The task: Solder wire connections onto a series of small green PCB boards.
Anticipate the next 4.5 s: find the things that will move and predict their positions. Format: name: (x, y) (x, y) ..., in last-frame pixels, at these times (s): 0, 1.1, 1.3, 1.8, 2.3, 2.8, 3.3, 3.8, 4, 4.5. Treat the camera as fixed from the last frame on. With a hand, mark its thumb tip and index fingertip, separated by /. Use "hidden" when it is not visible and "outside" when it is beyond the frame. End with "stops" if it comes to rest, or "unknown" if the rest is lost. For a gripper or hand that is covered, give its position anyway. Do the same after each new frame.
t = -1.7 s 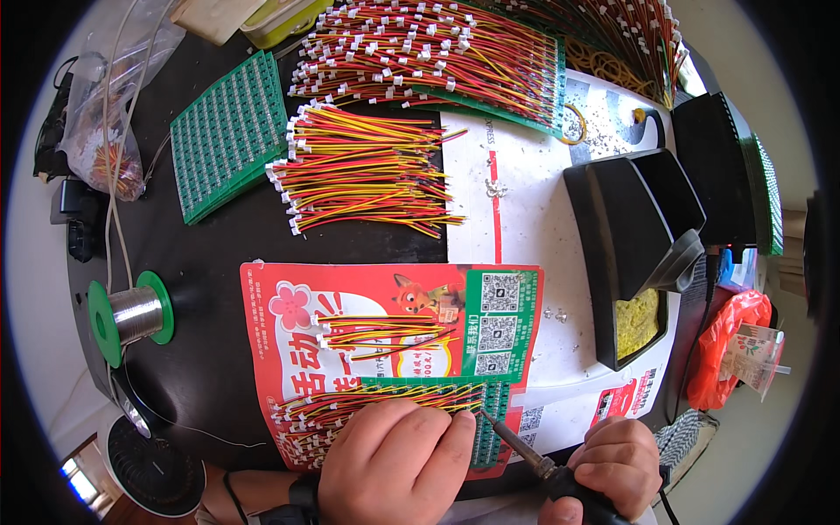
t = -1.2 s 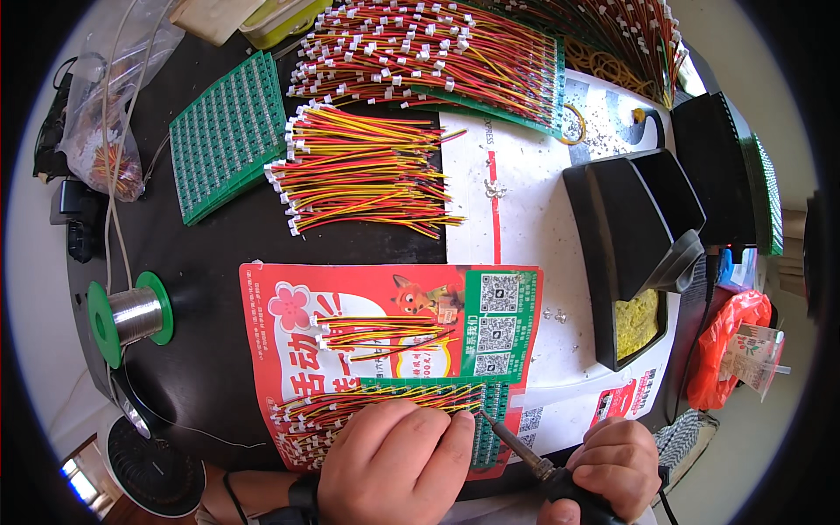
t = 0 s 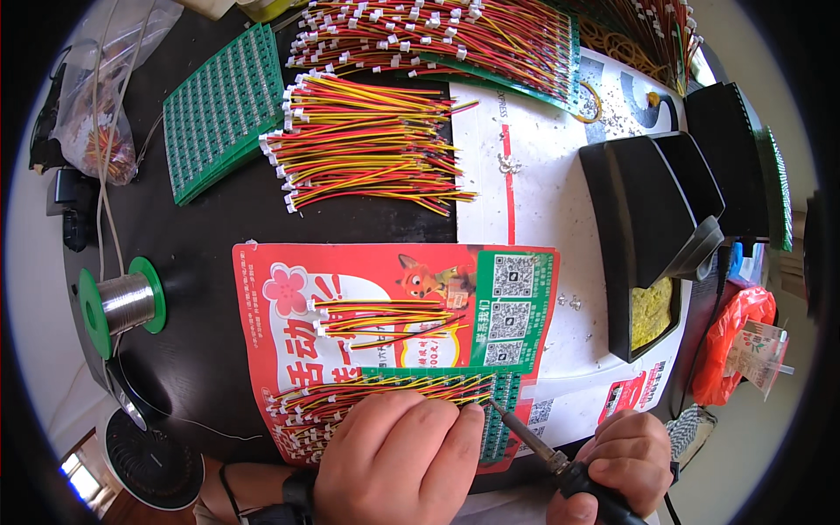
black soldering iron: (571, 476) (589, 483) (586, 479) (580, 480) (580, 470) stops
left hand: (465, 426)/(477, 409) (455, 431)/(465, 416) (442, 425)/(453, 414) (443, 408)/(451, 405) (448, 413)/(460, 400) (454, 420)/(465, 403) (458, 423)/(462, 408) stops
right hand: (564, 502)/(604, 463) (591, 506)/(621, 466) (583, 499)/(615, 464) (563, 498)/(604, 469) (574, 488)/(608, 460) (562, 481)/(599, 453) (568, 483)/(604, 454) (572, 485)/(607, 454) stops

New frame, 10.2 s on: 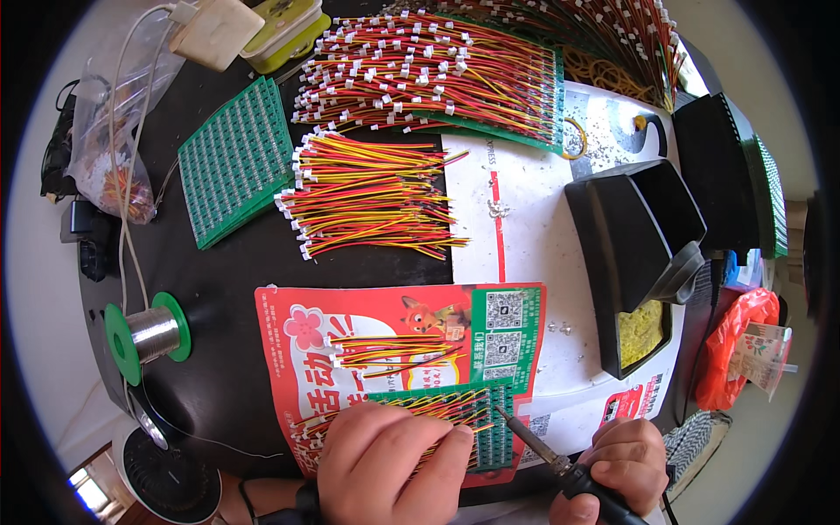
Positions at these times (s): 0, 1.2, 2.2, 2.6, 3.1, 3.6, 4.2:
black soldering iron: (574, 478) (575, 467) (579, 471) (573, 467) (580, 472) (583, 462) (569, 462)
red and yellow wire lead: (478, 428) (479, 403) (478, 401) (476, 398) (475, 397) (483, 392) (473, 391)
left hand: (455, 426)/(467, 425) (473, 412)/(475, 416) (470, 415)/(476, 408) (470, 418)/(480, 407) (471, 416)/(480, 407) (474, 409)/(482, 409) (466, 408)/(478, 405)
right hand: (571, 499)/(603, 462) (571, 485)/(603, 450) (580, 496)/(612, 455) (571, 493)/(607, 449) (577, 498)/(609, 459) (578, 488)/(612, 446) (561, 485)/(598, 449)

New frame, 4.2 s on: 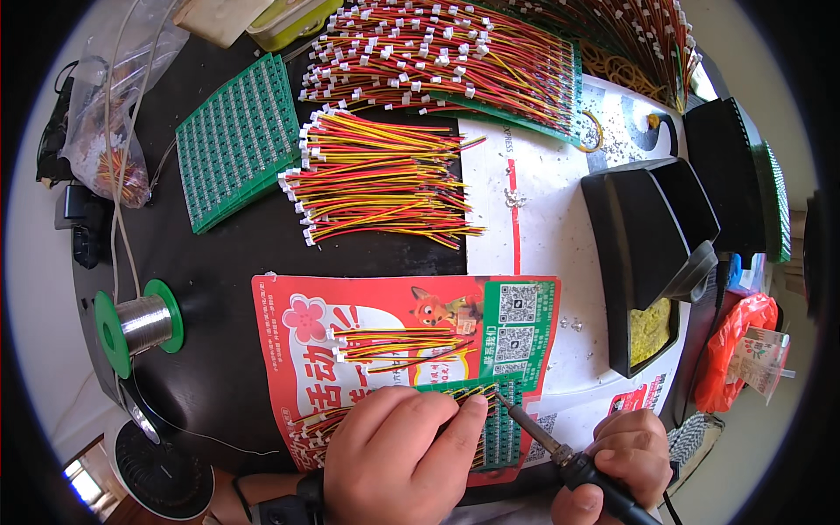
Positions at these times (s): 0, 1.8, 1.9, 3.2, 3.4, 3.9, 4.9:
black soldering iron: (577, 469) (578, 472) (580, 472) (580, 476) (579, 474) (601, 483) (607, 464)
thin silver solder wire strand: (220, 442) (220, 442) (220, 442) (220, 442) (220, 442) (220, 442) (275, 417)
left hand: (468, 412)/(482, 410) (456, 411)/(467, 404) (457, 410)/(467, 405) (465, 410)/(487, 407) (459, 402)/(479, 398) (443, 425)/(468, 404) (261, 431)/(252, 432)
right hand: (569, 492)/(607, 455) (567, 501)/(606, 459) (568, 501)/(608, 459) (572, 510)/(609, 462) (573, 509)/(610, 462) (602, 508)/(629, 472) (594, 475)/(624, 454)

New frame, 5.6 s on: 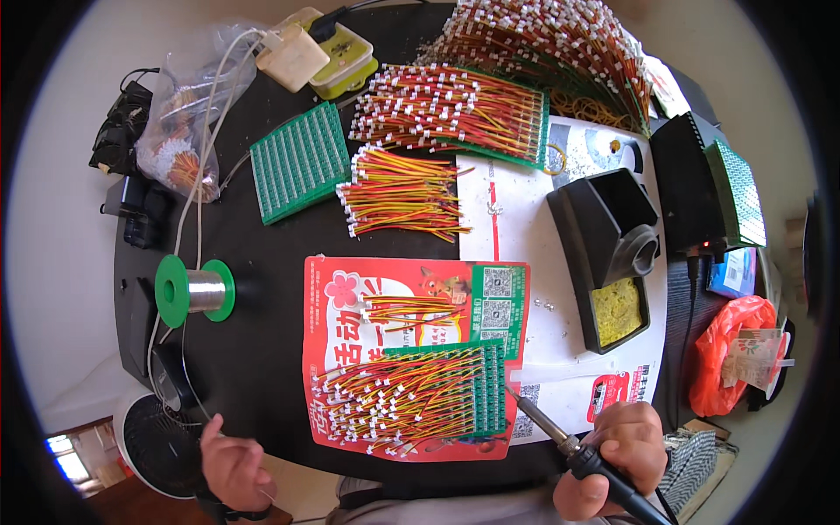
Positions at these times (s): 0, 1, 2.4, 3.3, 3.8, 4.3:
black soldering iron: (584, 461) (557, 444) (554, 438) (555, 442) (552, 438) (562, 446)
thin silver solder wire strand: (205, 413) (459, 405) (464, 400) stops
left hand: (273, 474)/(261, 441) (430, 416)/(436, 405) (430, 415)/(438, 405) stops
right hand: (580, 482)/(611, 446) (551, 464)/(582, 433) (545, 456)/(580, 428) (539, 461)/(581, 438) (547, 457)/(575, 427) (554, 466)/(590, 437)

